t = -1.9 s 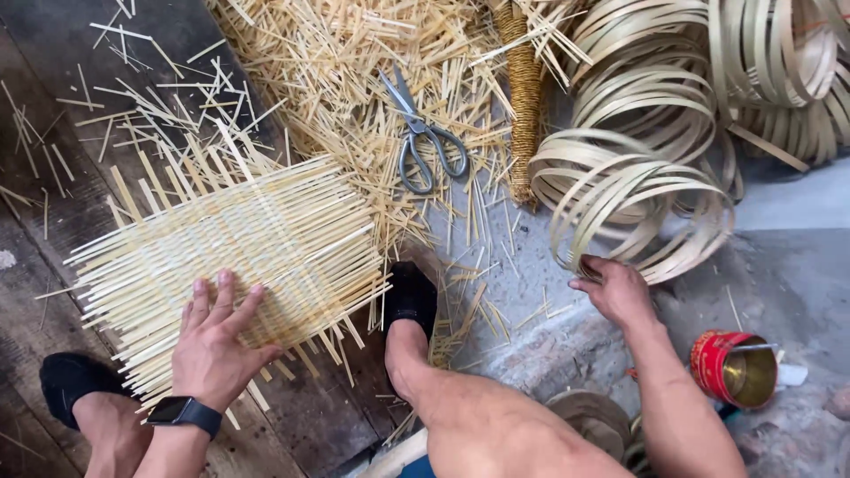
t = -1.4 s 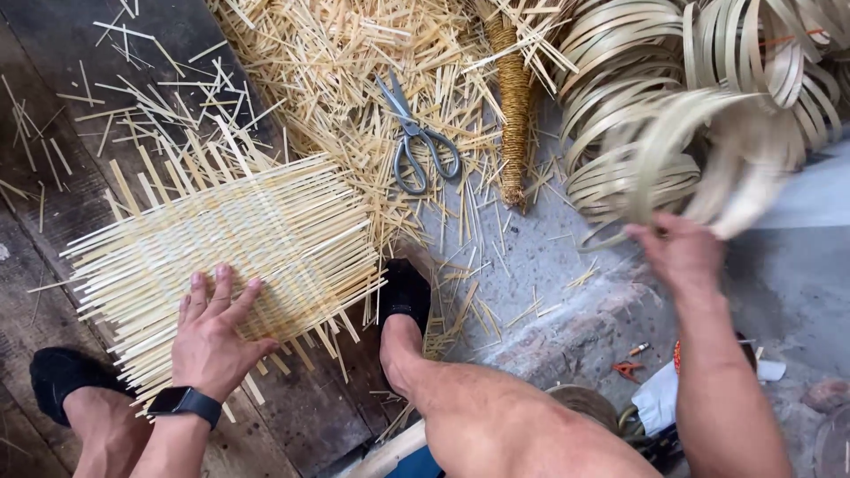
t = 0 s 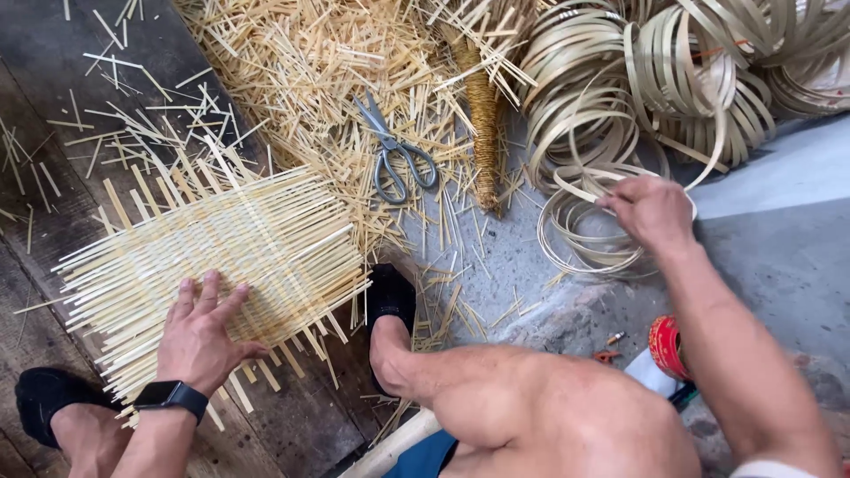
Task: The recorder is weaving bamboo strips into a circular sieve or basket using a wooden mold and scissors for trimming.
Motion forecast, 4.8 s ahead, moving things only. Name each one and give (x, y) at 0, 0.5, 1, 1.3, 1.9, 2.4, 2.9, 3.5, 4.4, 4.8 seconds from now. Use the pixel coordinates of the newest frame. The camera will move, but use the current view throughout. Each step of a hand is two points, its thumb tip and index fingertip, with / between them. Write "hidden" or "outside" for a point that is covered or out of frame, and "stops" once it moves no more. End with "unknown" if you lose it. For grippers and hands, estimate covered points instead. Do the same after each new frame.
thin bamboo hoop: (644, 133) (339, 244) (292, 362) (321, 340) (250, 284) (220, 261) (222, 276) (228, 274) stops
left hand: (269, 352)/(246, 285) (179, 185)/(240, 185) (145, 251)/(211, 295) (146, 251)/(210, 311) (127, 256)/(157, 279) (90, 274)/(112, 303) (141, 311)/(131, 310) (156, 320)/(146, 314) (162, 326)/(152, 324) (199, 221)/(185, 205)
right hand: (602, 196)/(614, 191) (445, 299)/(438, 283) (218, 308)/(207, 296) (215, 295)/(186, 297) (286, 184)/(286, 211) (301, 167)/(313, 205) (287, 242)/(288, 229) (281, 231)/(288, 225) (293, 244)/(298, 236) (235, 363)/(195, 303)

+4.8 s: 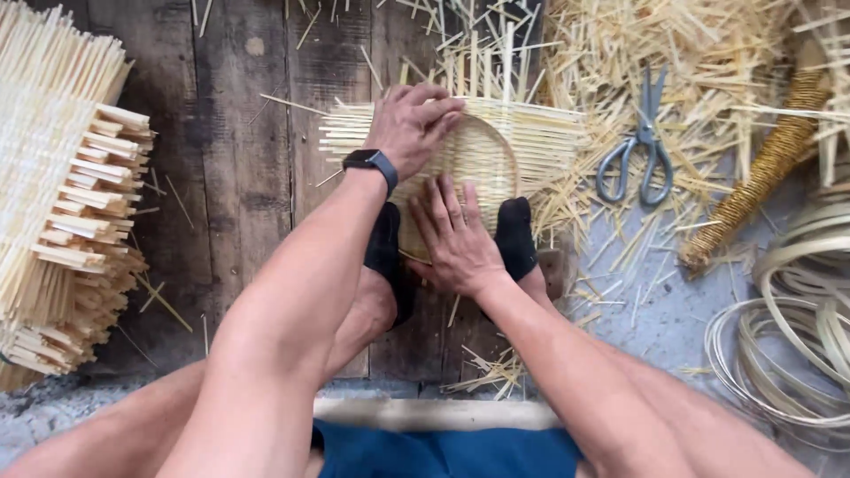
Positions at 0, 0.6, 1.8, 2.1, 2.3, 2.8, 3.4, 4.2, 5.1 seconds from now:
woven bamboo mat: (454, 173) (437, 201) (421, 171) (450, 164) (446, 181) (443, 177) (458, 187) (449, 185) (449, 184)
thin bamboo hoop: (449, 189) (437, 199) (418, 169) (448, 157) (444, 176) (439, 172) (454, 182) stops
grey metal scissors: (643, 142) (643, 142) (590, 151) (605, 163) (612, 174) (540, 186) (526, 194) (533, 181) (545, 197)
round dark wooden mold: hidden hidden (418, 166) (448, 157) (444, 174) (440, 171) (457, 181) stops
left hand: (464, 121)/(460, 99) (447, 122)/(438, 137) (455, 187)/(395, 125) (461, 196)/(448, 111) (452, 208)/(464, 135) (452, 208)/(462, 139) (476, 216)/(472, 145) (449, 231)/(494, 187) (474, 210)/(431, 148)
right hand: (410, 262)/(416, 193) (470, 134)/(474, 149) (577, 196)/(621, 172) (587, 197)/(605, 185) (578, 213)/(594, 206) (509, 221)/(517, 231) (542, 220)/(558, 209) (557, 192)/(565, 186) (547, 219)/(574, 198)

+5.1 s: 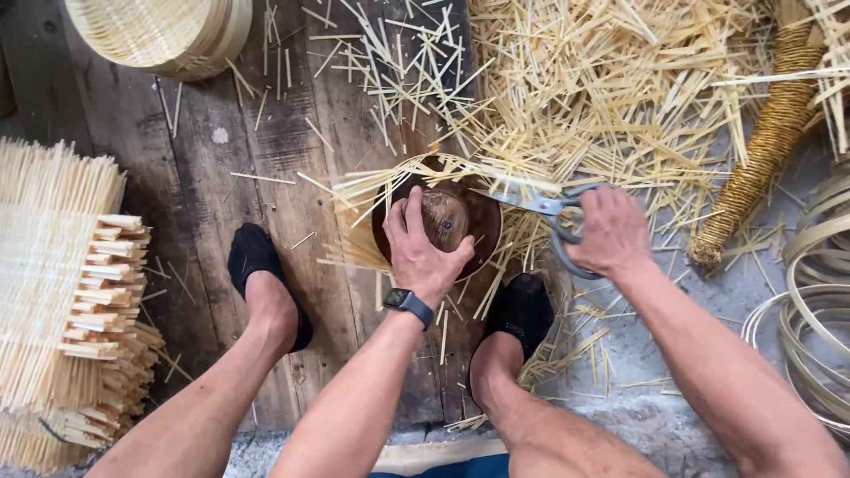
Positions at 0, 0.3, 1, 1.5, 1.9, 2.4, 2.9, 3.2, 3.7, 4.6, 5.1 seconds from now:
woven bamboo mat: (432, 219) (430, 221) (436, 223) (436, 228) (433, 232) (431, 228) (429, 231) (432, 231) (424, 242) (446, 236) (434, 249)
thin bamboo hoop: (436, 219) (434, 221) (439, 227) (436, 228) (433, 232) (431, 228) (429, 231) (432, 231) (424, 242) (446, 236) (434, 249)
grey metal scissors: (547, 208) (533, 198) (514, 187) (527, 194) (520, 192) (526, 195) (567, 198) (598, 276) (653, 68) (589, 198) (589, 198)
round dark wooden mold: (437, 218) (436, 220) (441, 226) (437, 228) (435, 232) (432, 228) (431, 232) (433, 232) (426, 242) (446, 240) (434, 250)
pile of bamboo offcuts: (604, 80) (604, 80) (604, 80) (604, 80) (604, 80) (604, 80) (604, 80) (604, 80) (678, 17) (615, 47) (615, 47)
left hand: (464, 239)/(407, 187) (460, 252)/(417, 186) (462, 260)/(460, 195) (449, 270)/(462, 198) (451, 270)/(448, 192) (453, 271)/(453, 202) (439, 276)/(459, 223) (440, 278)/(462, 225) (441, 277)/(446, 212) (464, 176)/(444, 176) (380, 229)/(376, 224)
right hand: (556, 230)/(583, 203) (557, 218)/(571, 207) (542, 208)/(549, 197) (560, 201)/(571, 192) (554, 205)/(566, 191) (556, 213)/(558, 195) (566, 213)/(587, 214) (595, 302)/(615, 299) (628, 88)/(668, 106) (498, 231)/(504, 235) (513, 192)/(514, 195)

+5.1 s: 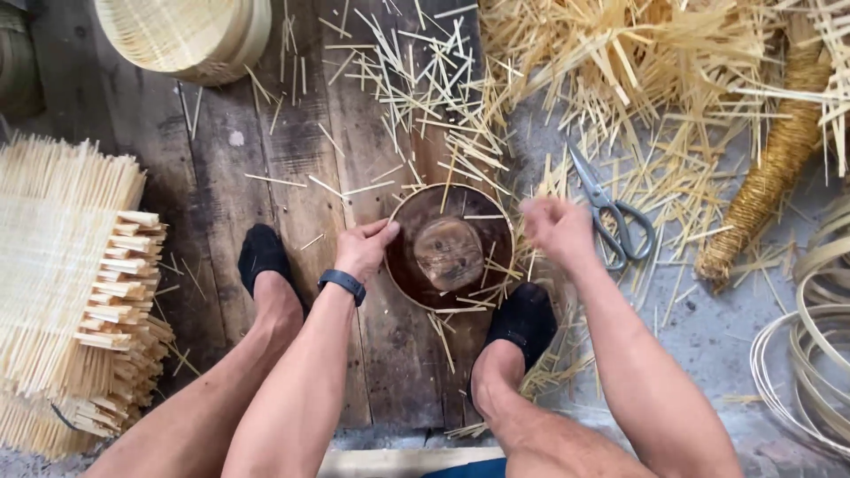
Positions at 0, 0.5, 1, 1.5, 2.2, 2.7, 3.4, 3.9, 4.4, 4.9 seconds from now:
woven bamboo mat: (449, 247) (446, 233) (441, 232) (432, 206) (396, 211) outside outside stops
thin bamboo hoop: (449, 247) (446, 234) (440, 234) (440, 218) (392, 213) outside outside stops
round dark wooden mold: (449, 248) (446, 230) (443, 233) (459, 242) (565, 250) (584, 251) (560, 233) (421, 204) (425, 216) (425, 216)
woven bamboo mat: (66, 266) (66, 266) (66, 266) (66, 266) (66, 266) (66, 266) (66, 266) (66, 266) (27, 273) (61, 266)
left hand: (395, 225)/(392, 220) (385, 236)/(399, 235) (400, 264)/(405, 250) (398, 215)/(410, 193) (453, 266)/(451, 236) (191, 55)/(212, 40) (209, 40)/outside (340, 182)/(335, 162) (115, 258)/(117, 251) (162, 276)/(163, 273)
right hand: (531, 194)/(532, 197) (506, 266)/(500, 270) (501, 254)/(509, 252) (484, 260)/(502, 208) (620, 268)/(586, 241) (641, 269)/(620, 227) (613, 244)/(596, 210) (474, 217)/(469, 209) (521, 249)/(509, 247) (523, 245)/(512, 243)

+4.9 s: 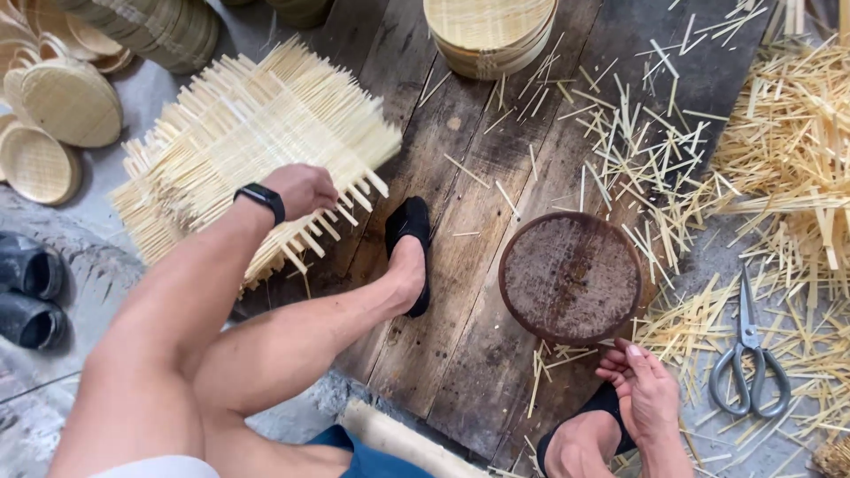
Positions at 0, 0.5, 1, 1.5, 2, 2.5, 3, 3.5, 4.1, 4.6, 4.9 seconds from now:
woven bamboo mat: (272, 153) (302, 154) (593, 276) (597, 275) (599, 289) stops
thin bamboo hoop: hidden hidden hidden hidden hidden outside outside (738, 393) (664, 415) (676, 254) (642, 315)
left hand: (335, 204)/(333, 202) (255, 8)/(250, 32) (545, 371)/(556, 349) (540, 297)/(545, 250) (553, 343)/(600, 304) (550, 353)/(598, 305) (593, 349)/(619, 286) (679, 281)/(682, 292) (679, 229)/(639, 313) (552, 194)/(572, 221) (592, 210)/(575, 232)
right hand: (634, 351)/(620, 344) (641, 347)/(626, 338) (662, 332)/(656, 314) (656, 328)/(653, 319) outside outside outside (788, 360)/outside (644, 330)/(651, 328) outside/(769, 307) (781, 303)/(746, 342)

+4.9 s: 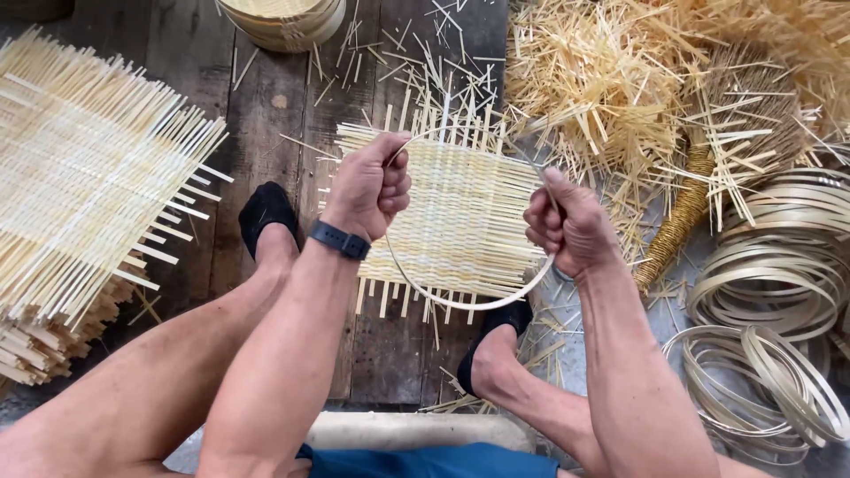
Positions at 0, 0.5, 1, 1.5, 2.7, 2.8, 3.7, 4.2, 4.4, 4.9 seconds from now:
grey metal scissors: (567, 236) (567, 236) (567, 236) (567, 236) (567, 236) (567, 236) (567, 236) (567, 236) (567, 236) (536, 247)
woven bamboo mat: (441, 215) (441, 215) (441, 215) (441, 215) (430, 214) (419, 218) (426, 229) (426, 198) (452, 179) (418, 223)
thin bamboo hoop: (471, 218) (437, 211) (432, 227) (428, 226) (425, 229) (424, 230) (423, 237) (421, 203) (444, 205) (407, 227)
left hand: (402, 134)/(394, 160) (374, 191)/(372, 191) (368, 217)/(362, 214) (369, 217)/(363, 215) (430, 169)/(431, 167) (429, 168)/(427, 168) (424, 166)/(411, 185) (438, 183)/(420, 157) (448, 215)/(438, 199) (427, 256)/(382, 197)
right hand: (557, 170)/(545, 210) (499, 208)/(501, 205) (493, 218)/(502, 211) (490, 222)/(496, 216) (441, 218)/(456, 216) (415, 245)/(433, 217) (454, 173)/(448, 178) (605, 184)/(606, 187) (602, 268)/(604, 266) (533, 282)/(550, 263)

